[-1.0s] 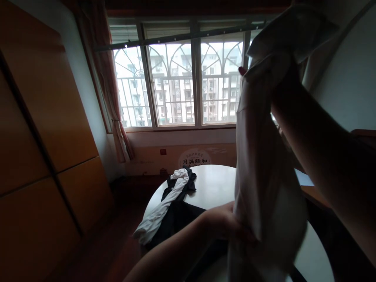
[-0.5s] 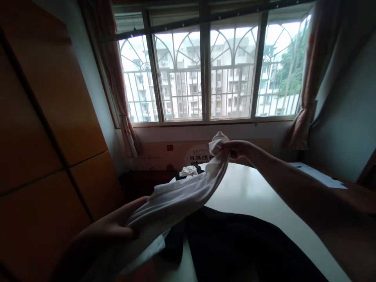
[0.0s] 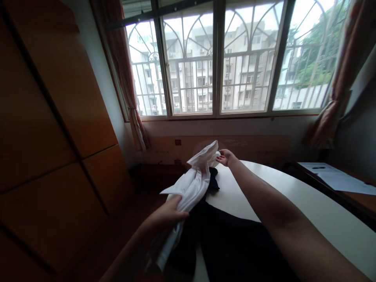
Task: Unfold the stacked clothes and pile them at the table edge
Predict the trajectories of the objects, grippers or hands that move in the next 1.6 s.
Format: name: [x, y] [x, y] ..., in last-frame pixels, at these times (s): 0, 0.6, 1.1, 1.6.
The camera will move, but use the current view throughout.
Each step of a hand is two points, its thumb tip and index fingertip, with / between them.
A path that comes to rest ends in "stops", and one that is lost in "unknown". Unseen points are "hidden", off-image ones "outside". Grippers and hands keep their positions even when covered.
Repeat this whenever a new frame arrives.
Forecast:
white shirt: [188, 190] [207, 218] stops
black trousers: [238, 247] [238, 247] outside outside
left hand: [188, 214]/[184, 199] [213, 248]/[213, 231] [258, 246]/[266, 243] [347, 225]/[331, 228]
right hand: [216, 148]/[215, 150] outside/[249, 249] [311, 281]/[289, 250] [345, 237]/[330, 246]

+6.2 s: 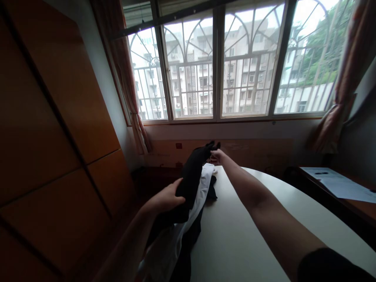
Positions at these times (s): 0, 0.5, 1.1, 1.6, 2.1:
black trousers: [182, 196] [188, 203] [191, 216] [189, 209] [187, 213]
left hand: [184, 203]/[184, 180] [184, 218]/[193, 202] [193, 213]/[190, 207] [211, 234]/[212, 219] [176, 219]/[185, 216]

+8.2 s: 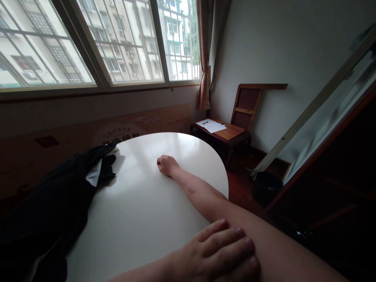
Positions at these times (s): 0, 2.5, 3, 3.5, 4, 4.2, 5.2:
left hand: outside/[256, 265] outside/[277, 278] [247, 235]/[256, 244] [242, 256]/[255, 249] [243, 250]/[256, 241] [245, 250]/[255, 246] [240, 243]/[249, 244]

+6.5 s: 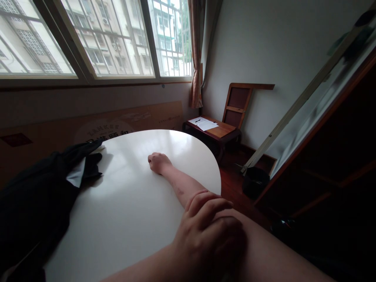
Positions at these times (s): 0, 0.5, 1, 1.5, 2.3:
left hand: [234, 234]/[240, 232] [241, 212]/[245, 217] [250, 225]/[247, 225] [240, 191]/[231, 197] [261, 222]/[242, 226]

